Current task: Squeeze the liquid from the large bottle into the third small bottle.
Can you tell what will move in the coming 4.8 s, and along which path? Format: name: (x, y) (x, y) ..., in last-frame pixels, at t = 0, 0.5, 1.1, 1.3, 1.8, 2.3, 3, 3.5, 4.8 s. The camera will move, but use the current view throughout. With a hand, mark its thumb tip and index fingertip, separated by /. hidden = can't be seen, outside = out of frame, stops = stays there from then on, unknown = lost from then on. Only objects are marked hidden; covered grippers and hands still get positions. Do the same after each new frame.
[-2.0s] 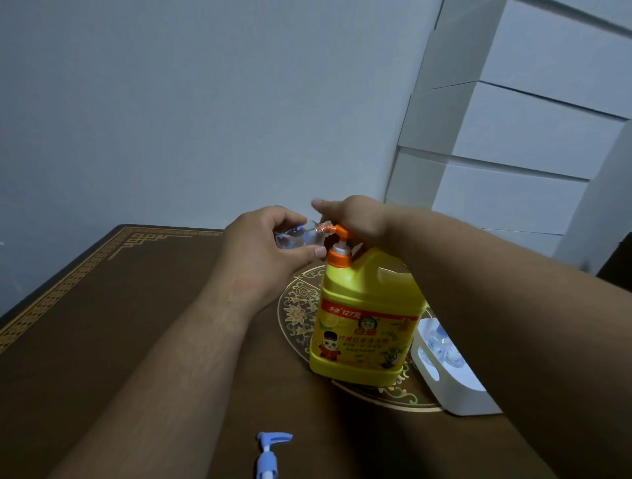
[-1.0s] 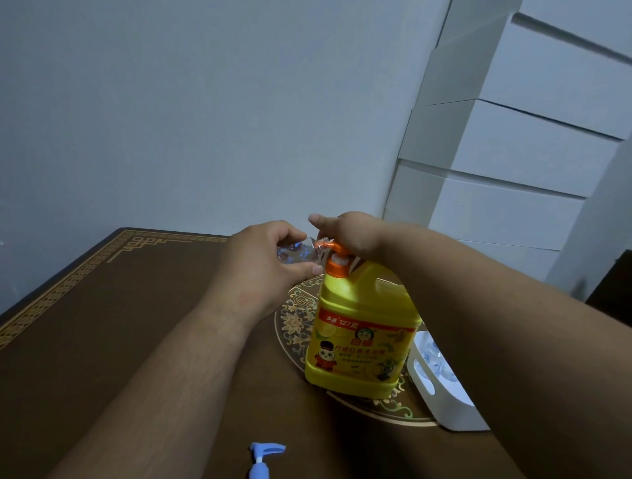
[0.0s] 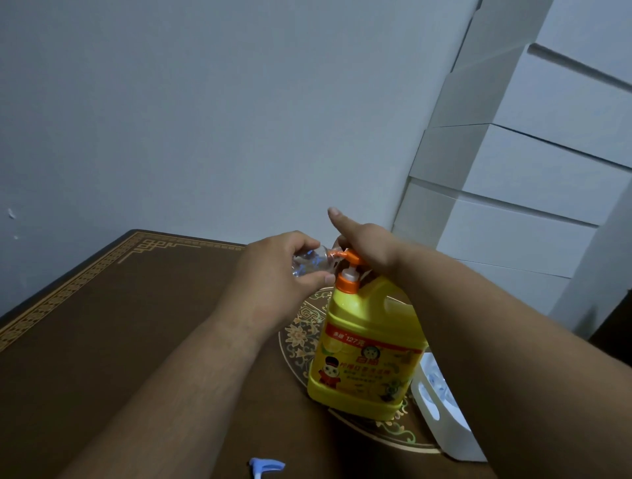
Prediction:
right hand: (328, 208)/(336, 261) (327, 234)/(325, 257) (343, 270)/(326, 242) (327, 221)/(326, 255) (335, 251)/(326, 242) (332, 242)/(328, 258) (325, 237)/(325, 259) (335, 197)/(332, 255) (323, 228)/(329, 261)

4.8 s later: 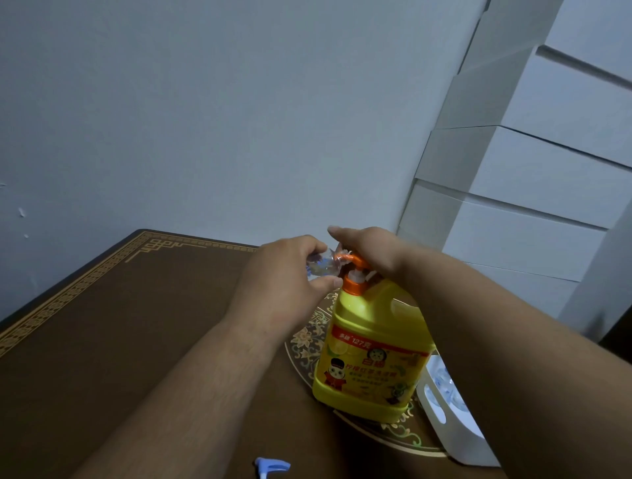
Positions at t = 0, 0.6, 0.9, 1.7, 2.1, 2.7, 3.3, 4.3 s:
right hand: (329, 228)/(336, 261) (345, 263)/(331, 246) (345, 194)/(337, 262) (334, 207)/(340, 257) (331, 250)/(325, 258) (343, 268)/(333, 251) (344, 199)/(331, 253) (352, 266)/(338, 254)

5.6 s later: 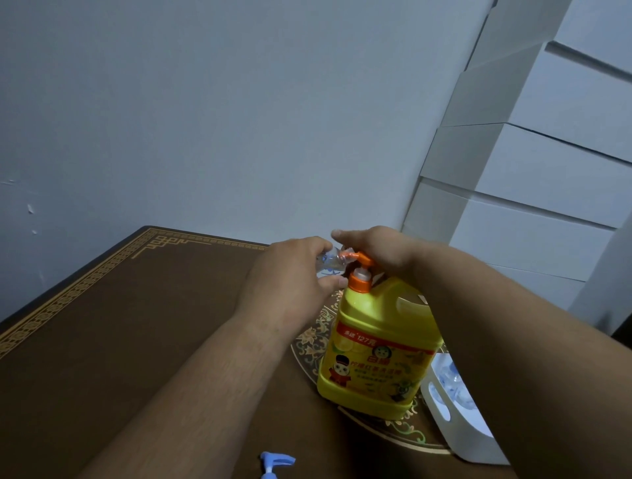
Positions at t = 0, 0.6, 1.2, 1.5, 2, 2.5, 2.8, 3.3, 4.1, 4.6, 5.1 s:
left hand: (347, 272)/(331, 240) (349, 271)/(333, 239) (348, 274)/(331, 243) (348, 272)/(332, 243) (349, 270)/(332, 244) (347, 276)/(332, 250) (347, 272)/(332, 245) (348, 275)/(332, 245) (348, 276)/(335, 256) (347, 278)/(335, 253) (347, 275)/(327, 257)
right hand: (334, 232)/(334, 261) (338, 209)/(342, 266) (341, 249)/(335, 247) (338, 242)/(333, 254) (335, 230)/(339, 257) (347, 261)/(335, 249) (334, 233)/(336, 262) (357, 265)/(337, 248) (337, 240)/(337, 258) (349, 253)/(339, 244) (360, 191)/(347, 255)

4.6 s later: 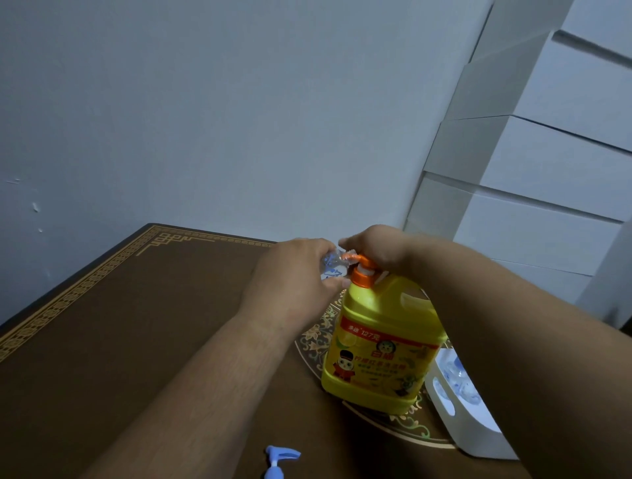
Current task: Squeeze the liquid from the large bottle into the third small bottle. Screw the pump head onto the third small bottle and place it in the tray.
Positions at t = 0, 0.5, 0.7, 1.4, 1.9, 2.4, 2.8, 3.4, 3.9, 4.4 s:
small clear bottle: (334, 266) (328, 259) (322, 265) (251, 384) (247, 380) (249, 377) (256, 368) (283, 393) (288, 401) (290, 395)
blue pump head with tube: (274, 467) (274, 467) (274, 467) (274, 467) (274, 467) (274, 467) (273, 444) (334, 324) (325, 330) (299, 354)
orange pump head of the large yellow bottle: (364, 261) (371, 248) stops
left hand: (351, 273)/(338, 249) (351, 270)/(330, 253) (346, 277)/(324, 260) (266, 410)/(256, 377) (260, 401)/(251, 372) (267, 391)/(257, 362) (273, 382)/(261, 360) (294, 415)/(288, 383) (298, 428)/(293, 393) (296, 417)/(285, 378)
right hand: (353, 248)/(342, 240) (363, 186)/(350, 251) (378, 178)/(355, 245) (381, 174)/(365, 222) (348, 259)/(355, 291) (266, 428)/(308, 434) (268, 473)/(294, 464) (330, 345)/(327, 347) (322, 354)/(319, 345) (296, 379)/(296, 368)

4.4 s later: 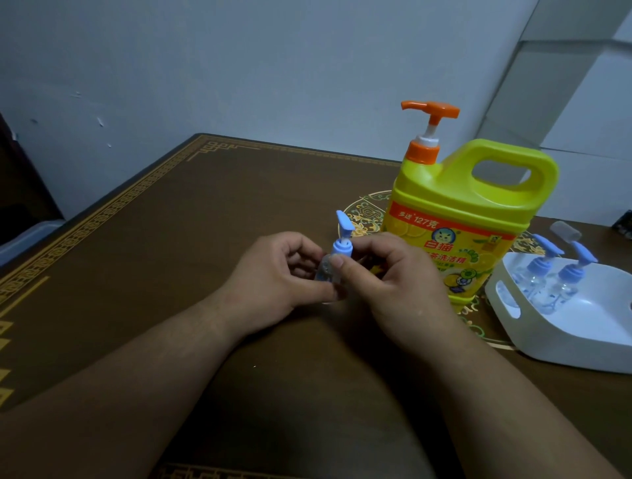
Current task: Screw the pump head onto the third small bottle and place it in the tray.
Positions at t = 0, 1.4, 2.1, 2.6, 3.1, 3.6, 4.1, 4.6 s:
right hand: (337, 260)/(336, 250) (339, 255)/(341, 251) (333, 255)/(350, 258) (331, 261)/(356, 264) (338, 256)/(354, 258) (339, 254)/(354, 256) (343, 251)/(354, 248) (340, 253)/(355, 263)

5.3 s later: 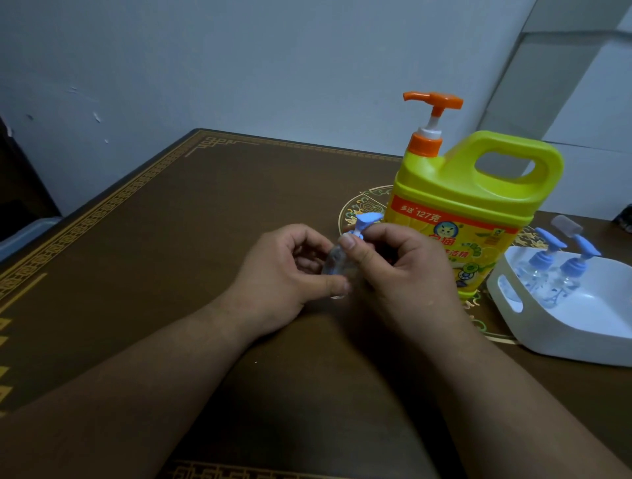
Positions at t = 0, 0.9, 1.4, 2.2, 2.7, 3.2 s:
small clear bottle: (339, 269) (452, 281) outside (607, 291) (597, 294) (601, 295)
blue pump head with tube: (357, 232) (477, 235) outside (628, 254) (623, 260) (629, 262)
left hand: (347, 293)/(330, 257) (463, 327)/(440, 274) (556, 332)/(532, 337) (539, 312)/(531, 338) stops
right hand: (346, 240)/(351, 253) (452, 243)/(484, 262) outside (622, 270)/outside (613, 276)/(628, 280) (618, 274)/(628, 278)

